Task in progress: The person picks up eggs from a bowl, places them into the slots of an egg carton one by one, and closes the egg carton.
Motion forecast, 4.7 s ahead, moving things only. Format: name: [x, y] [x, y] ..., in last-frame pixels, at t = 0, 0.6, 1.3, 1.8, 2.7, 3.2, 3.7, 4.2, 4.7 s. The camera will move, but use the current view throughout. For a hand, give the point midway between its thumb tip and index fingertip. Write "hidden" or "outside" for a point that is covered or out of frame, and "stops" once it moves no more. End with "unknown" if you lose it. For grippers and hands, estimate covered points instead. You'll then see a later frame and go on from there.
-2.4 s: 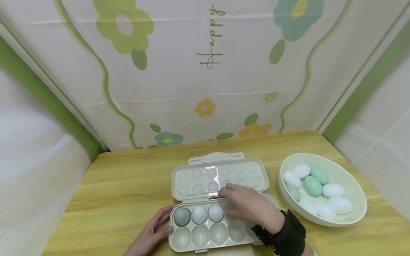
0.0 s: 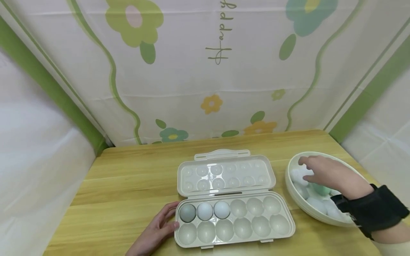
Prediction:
mint green egg: [321, 188] [321, 188] [321, 188] [318, 186] [311, 181] [297, 178] [272, 188] [254, 203] [242, 207]
right hand: [303, 176] [315, 180] [319, 181] unknown

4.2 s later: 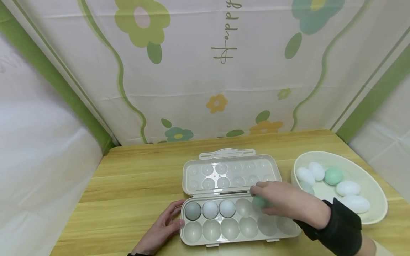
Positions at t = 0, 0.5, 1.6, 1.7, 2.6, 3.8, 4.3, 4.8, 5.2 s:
mint green egg: [260, 202] [247, 205] [242, 208] stops
right hand: [259, 207] [247, 211] [243, 211] [243, 211] [253, 200] [304, 180] [306, 178] [301, 177] [301, 179]

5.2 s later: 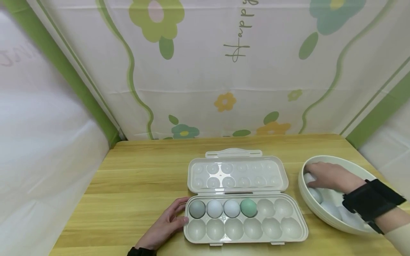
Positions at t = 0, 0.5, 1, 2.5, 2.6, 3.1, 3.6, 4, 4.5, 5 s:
white egg: [310, 178] [316, 178] [321, 178] [282, 193] [278, 195] [266, 205] stops
right hand: [308, 183] [315, 185] [320, 183] [281, 196] [278, 198] [266, 210] [265, 212] [264, 209] [273, 204] [288, 199]

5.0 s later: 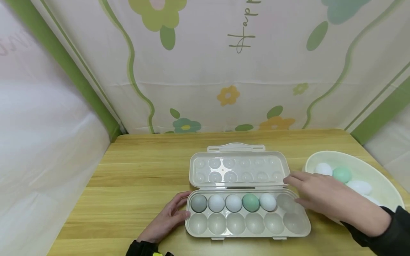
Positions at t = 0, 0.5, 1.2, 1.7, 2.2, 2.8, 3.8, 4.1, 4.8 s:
white egg: [324, 170] [324, 170] [324, 170] [324, 170] [320, 173] [320, 174] [320, 173] [317, 173] [298, 187]
right hand: [292, 195] [308, 188] [325, 179] [320, 175] [318, 177] [318, 179] [320, 177] [317, 177] [294, 189]

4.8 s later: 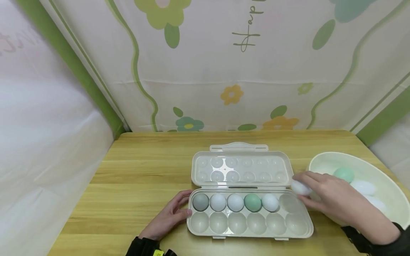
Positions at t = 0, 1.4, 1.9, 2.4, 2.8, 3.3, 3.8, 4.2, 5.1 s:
white egg: [301, 187] [294, 201] [290, 203] stops
right hand: [297, 190] [292, 205] [287, 207] [287, 207] [287, 207] [287, 207] [287, 206] [287, 205] [305, 190]

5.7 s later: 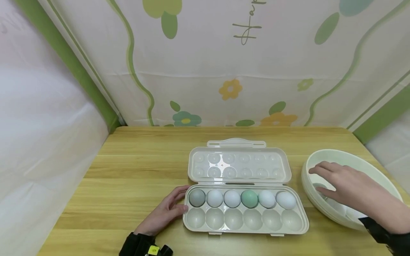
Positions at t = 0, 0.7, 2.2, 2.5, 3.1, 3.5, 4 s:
mint green egg: [339, 173] [339, 173] [329, 172] [328, 172] [325, 171] stops
right hand: [317, 184] [324, 178] [328, 178] [326, 178] [323, 176] stops

